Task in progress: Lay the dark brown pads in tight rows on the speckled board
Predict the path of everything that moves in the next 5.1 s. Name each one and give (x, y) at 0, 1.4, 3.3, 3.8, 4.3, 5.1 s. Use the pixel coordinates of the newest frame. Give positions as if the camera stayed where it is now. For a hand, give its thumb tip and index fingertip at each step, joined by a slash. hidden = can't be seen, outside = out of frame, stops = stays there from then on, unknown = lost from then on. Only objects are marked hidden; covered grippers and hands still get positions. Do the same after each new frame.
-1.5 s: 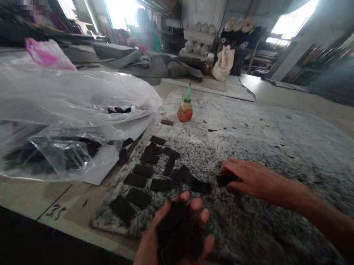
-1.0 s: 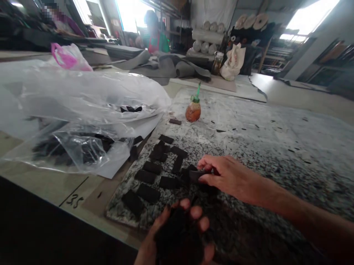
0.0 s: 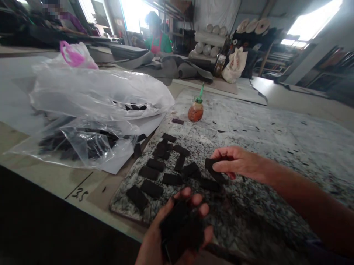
stack of dark brown pads: (181, 230) (182, 228) hidden hidden (170, 221) (211, 215)
left hand: (180, 197)/(188, 191) (179, 200)/(190, 199) unknown
right hand: (212, 168)/(212, 167) (192, 182)/(191, 172) (182, 183)/(180, 172) (180, 151)/(184, 145) (180, 152)/(183, 146) (217, 233)/(208, 199)

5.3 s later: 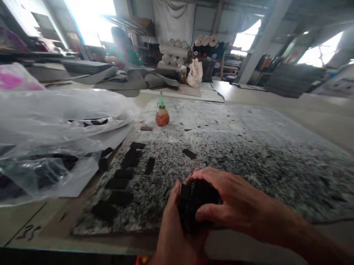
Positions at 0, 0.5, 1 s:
stack of dark brown pads: (196, 200) (316, 248) outside
left hand: (185, 182)/(196, 176) (294, 209)/(305, 208) outside
right hand: (199, 217)/(188, 188) outside/(303, 236) outside

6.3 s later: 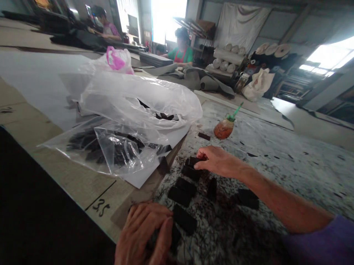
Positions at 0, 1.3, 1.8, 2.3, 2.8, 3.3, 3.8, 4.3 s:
dark brown pad: (191, 173) (191, 173) (191, 173) (190, 173) (190, 173) (171, 193) hidden hidden
small stack of dark brown pads: hidden hidden (157, 239) (150, 219) (152, 218) (157, 217) (152, 222) (141, 233)
left hand: (166, 222)/(172, 226) (175, 219)/(176, 227) unknown
right hand: (196, 167)/(199, 162) (198, 171)/(199, 165) outside/(157, 248) (197, 180)/(199, 175) (195, 181)/(196, 173) (179, 188)/(182, 183) (186, 193)/(190, 188) (182, 202)/(185, 195)

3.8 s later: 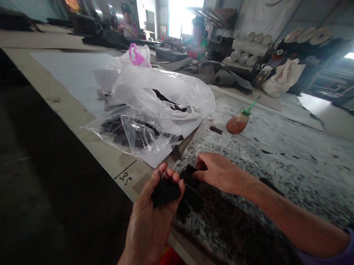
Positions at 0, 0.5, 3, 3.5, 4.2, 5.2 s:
small stack of dark brown pads: (165, 192) (157, 197) (165, 212) (217, 205) outside hidden
left hand: (159, 177)/(162, 167) (150, 181)/(151, 171) (153, 188)/(161, 180) (210, 175)/(219, 166) outside unknown
right hand: (195, 176)/(199, 172) (190, 182)/(194, 177) (176, 235)/(167, 207) (226, 226)/(224, 208) unknown

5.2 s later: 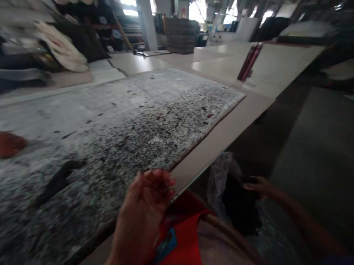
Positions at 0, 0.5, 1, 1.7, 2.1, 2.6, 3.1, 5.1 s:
dark brown pad: outside outside outside outside (0, 249) (17, 246) (22, 243) hidden
bunch of dark pad strips: (56, 183) (56, 183) (56, 183) (48, 195) (69, 174) (52, 161) (85, 173) outside
left hand: (144, 172)/(155, 175) (97, 214)/(135, 217) outside outside outside outside (0, 260)/outside unknown

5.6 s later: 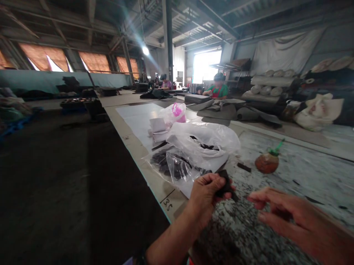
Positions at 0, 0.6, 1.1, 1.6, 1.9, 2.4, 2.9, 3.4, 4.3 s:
bunch of dark pad strips: (224, 184) (199, 136) hidden hidden hidden hidden hidden hidden hidden
dark fabric strip: (211, 170) (211, 170) (211, 170) (213, 171) (211, 171) (211, 171) (208, 171) (208, 171) (203, 175)
left hand: (229, 179)/(223, 184) (202, 131)/(201, 132) (211, 143)/(209, 140) (214, 174)/(217, 169) (207, 169)/(206, 169) (206, 170)/(203, 171) (202, 169)/(201, 171) (200, 169)/(201, 172) (198, 169)/(198, 174)
right hand: (260, 212)/(249, 204) (233, 141)/(236, 146) (245, 167)/(245, 165) (245, 167)/(246, 165) (243, 168)/(244, 166) (246, 167)/(247, 167) (217, 173)/(216, 167) (213, 173)/(212, 173) (209, 182)/(204, 178)

